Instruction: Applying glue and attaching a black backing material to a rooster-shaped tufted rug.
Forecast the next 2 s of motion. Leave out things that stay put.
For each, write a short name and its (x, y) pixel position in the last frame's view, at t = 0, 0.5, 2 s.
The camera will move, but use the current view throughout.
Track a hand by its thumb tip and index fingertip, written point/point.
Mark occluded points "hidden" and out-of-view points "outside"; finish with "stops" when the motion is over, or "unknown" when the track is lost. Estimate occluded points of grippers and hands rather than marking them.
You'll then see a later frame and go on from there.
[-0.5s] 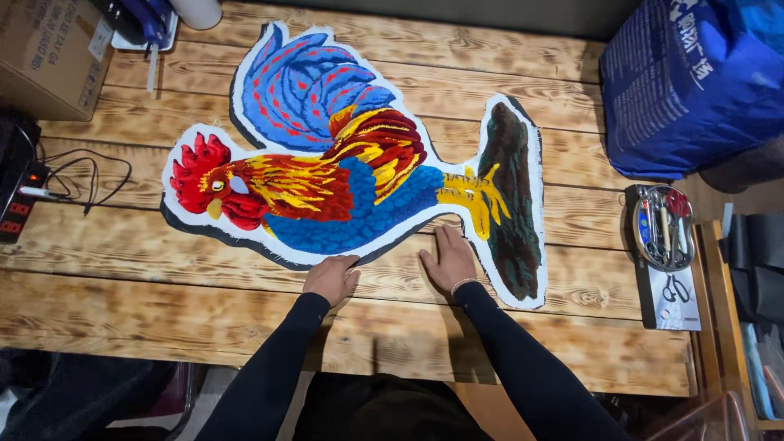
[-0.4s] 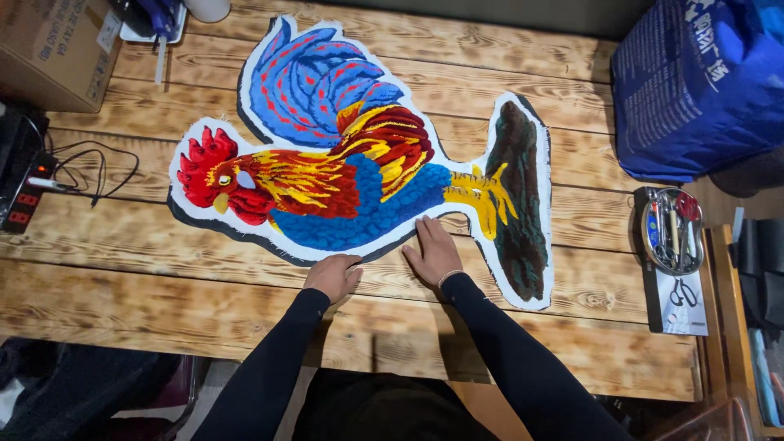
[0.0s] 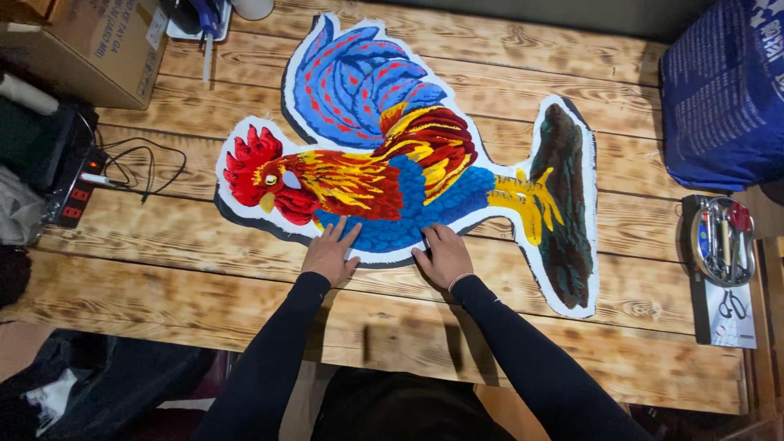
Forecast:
left hand: (356, 257)/(356, 225) (357, 262)/(360, 227) (299, 253)/(288, 229)
right hand: (413, 252)/(423, 234) (394, 260)/(411, 226) (394, 271)/(410, 229)

